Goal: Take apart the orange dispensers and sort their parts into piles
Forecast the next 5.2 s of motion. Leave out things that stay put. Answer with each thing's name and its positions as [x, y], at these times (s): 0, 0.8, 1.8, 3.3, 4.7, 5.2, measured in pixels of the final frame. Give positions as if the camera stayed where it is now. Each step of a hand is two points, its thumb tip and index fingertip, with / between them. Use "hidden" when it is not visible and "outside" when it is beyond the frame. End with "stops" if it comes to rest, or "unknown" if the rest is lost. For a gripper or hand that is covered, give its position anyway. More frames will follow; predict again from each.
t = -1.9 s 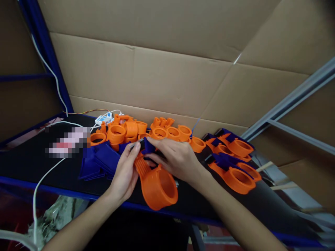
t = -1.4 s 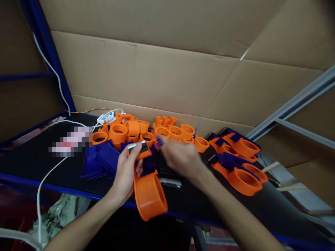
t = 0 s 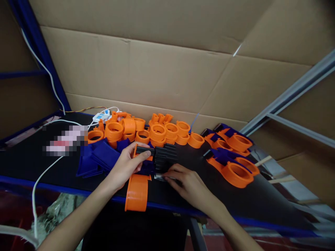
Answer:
orange dispenser body: [137, 187] [140, 187] [190, 162] [186, 157] stops
orange dispenser body: [237, 174] [237, 174] [237, 174] [163, 203] [123, 177] [101, 163]
small blue side cap: hidden hidden hidden [161, 164] [112, 133] [88, 123]
blue cover plate: [225, 156] [225, 156] [225, 156] [172, 179] [142, 149] [132, 144]
black roller: [145, 151] [171, 158] hidden hidden hidden hidden
left hand: [151, 151]/[149, 148] [150, 150]/[149, 149] [144, 150]/[150, 144] [165, 165]/[163, 157] [105, 130]/[124, 129] [77, 118]/[104, 117]
right hand: [169, 177]/[164, 177] [176, 160]/[171, 156] [190, 164]/[195, 151] [172, 177]/[168, 163] [139, 132]/[138, 133] [132, 128]/[130, 125]

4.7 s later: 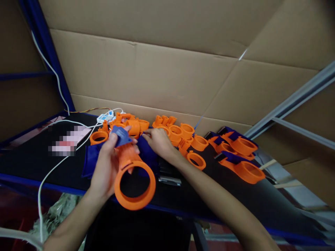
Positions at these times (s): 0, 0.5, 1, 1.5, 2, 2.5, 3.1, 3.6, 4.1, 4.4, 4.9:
orange dispenser body: [133, 180] [112, 165] [114, 155] [139, 166] [134, 165] [132, 182] [139, 183] [142, 188] [162, 203] [150, 188] [149, 188]
small blue side cap: [121, 135] [97, 124] [103, 121] [134, 132] [158, 122] hidden hidden hidden hidden hidden hidden
blue cover plate: [147, 151] [137, 146] hidden hidden hidden hidden hidden hidden hidden hidden hidden
metal blade strip: hidden hidden hidden [123, 130] [120, 130] [134, 139] [168, 163] [169, 179] hidden hidden hidden
black roller: hidden hidden hidden hidden [126, 133] [135, 145] [140, 146] [144, 149] [179, 163] [173, 163] [173, 165]
left hand: [115, 132]/[132, 131] [87, 120]/[112, 118] [96, 118]/[116, 118] [131, 130]/[132, 133] [126, 129]/[130, 134] [140, 143]/[144, 146] [144, 145]/[146, 143] [149, 149]/[150, 147] [168, 164]/[167, 160] [152, 148]/[154, 149] [152, 149]/[154, 150]
right hand: [144, 134]/[143, 135] [138, 130]/[135, 127] [121, 135]/[116, 135] [135, 138]/[129, 124] [158, 130]/[149, 122] [153, 146]/[146, 144] [178, 163]/[175, 166] [181, 177]/[175, 177] [183, 167]/[180, 158] [178, 165]/[174, 159] [178, 169]/[174, 162]

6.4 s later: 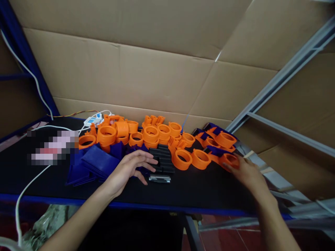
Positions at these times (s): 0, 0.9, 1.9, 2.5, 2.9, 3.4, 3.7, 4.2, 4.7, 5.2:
orange dispenser body: hidden [150, 178] [151, 199] [141, 193] [137, 230] [141, 230] [142, 229] [143, 228] [141, 218] [137, 179]
small blue side cap: hidden [132, 146] [150, 158] [133, 151] [139, 201] [151, 191] [152, 190] [154, 188] [146, 173] [133, 142]
blue cover plate: hidden [153, 159] [160, 170] [157, 157] [101, 159] [90, 156] [91, 152] [88, 152] [90, 158] [91, 156]
metal blade strip: hidden hidden hidden hidden [134, 175] [146, 170] [147, 171] [150, 170] [140, 158] [126, 148]
left hand: [146, 156]/[153, 156] [143, 151]/[146, 146] [151, 156]/[150, 157] [135, 146]/[140, 140] [141, 194]/[154, 164] [157, 187]/[163, 170] [158, 185]/[164, 171] [162, 183]/[164, 174] [149, 165]/[153, 164] [127, 138]/[135, 135]

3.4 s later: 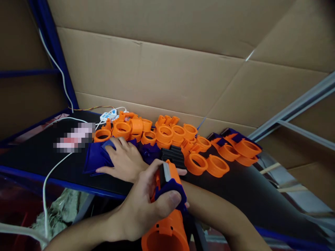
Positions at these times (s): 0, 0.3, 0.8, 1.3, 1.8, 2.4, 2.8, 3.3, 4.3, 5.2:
orange dispenser body: [165, 231] [165, 231] [166, 230] [164, 219] [156, 179] [144, 180] [140, 185] [141, 187] [156, 210] [148, 193]
small blue side cap: [173, 193] [174, 193] [175, 191] [166, 174] [151, 141] [189, 124] hidden hidden hidden hidden
metal blade strip: [167, 172] [168, 172] [171, 171] [160, 159] [145, 146] [132, 136] [143, 138] [169, 151] hidden hidden
black roller: hidden hidden hidden hidden hidden [138, 138] [144, 143] [147, 148] [167, 167] [178, 157]
left hand: [182, 191]/[184, 174] [183, 188]/[185, 174] [186, 188]/[185, 178] [171, 166]/[172, 165] [146, 137]/[152, 134] [139, 134]/[141, 138] [148, 142]/[147, 145] [154, 148]/[152, 147] [174, 170]/[172, 165] [158, 151]/[158, 151]
right hand: [100, 164]/[107, 148] [110, 157]/[111, 149] [106, 155]/[110, 147] [114, 146]/[115, 143] [161, 154]/[156, 141] [177, 134]/[170, 129] [157, 149]/[152, 145] [176, 155]/[173, 156] [175, 179]/[172, 165] [185, 158]/[181, 154]

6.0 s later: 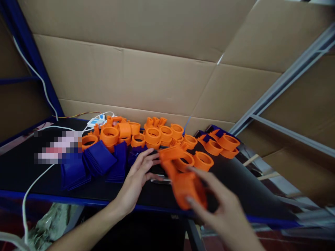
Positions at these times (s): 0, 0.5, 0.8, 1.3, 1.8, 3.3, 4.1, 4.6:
orange dispenser body: [184, 185] [220, 164] stops
orange dispenser body: [229, 142] [229, 142] [229, 140] [174, 184] [153, 201] [120, 218] [131, 198] [137, 185]
small blue side cap: hidden hidden hidden [151, 156] [151, 159] [144, 177] [133, 152] [133, 142]
blue cover plate: [220, 132] [220, 132] [221, 131] [173, 164] [160, 172] [100, 150] [98, 155] [98, 155]
metal blade strip: hidden hidden hidden hidden hidden [133, 163] [125, 148] [121, 141]
left hand: [151, 158]/[154, 149] [153, 161]/[161, 160] [157, 165]/[164, 166] [153, 157]/[153, 145] [153, 159]/[154, 156] [146, 175]/[154, 158] [130, 146]/[139, 142] [129, 140]/[131, 146]
right hand: [192, 190]/[192, 165] [229, 149]/[231, 146] [224, 133]/[231, 131] [167, 190]/[183, 161] [165, 170]/[156, 159] [106, 139]/[101, 132] [128, 123]/[124, 121] [136, 151]/[131, 140]

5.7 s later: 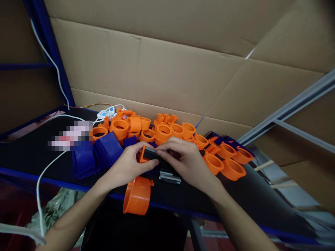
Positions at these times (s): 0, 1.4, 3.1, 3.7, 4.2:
orange dispenser body: [138, 192] [157, 198] [229, 141] stops
orange dispenser body: [227, 151] [227, 151] [228, 152] [249, 131] [176, 187]
metal blade strip: [151, 149] [173, 177] hidden hidden hidden
black roller: [150, 155] [177, 148] hidden hidden hidden
left hand: [158, 161]/[157, 152] [163, 154]/[162, 155] [172, 166]/[179, 168] [175, 167]/[180, 167] [163, 152]/[162, 148]
right hand: [162, 151]/[158, 148] [183, 147]/[179, 145] [229, 137]/[231, 131] [262, 126]/[263, 120] [179, 169]/[175, 156]

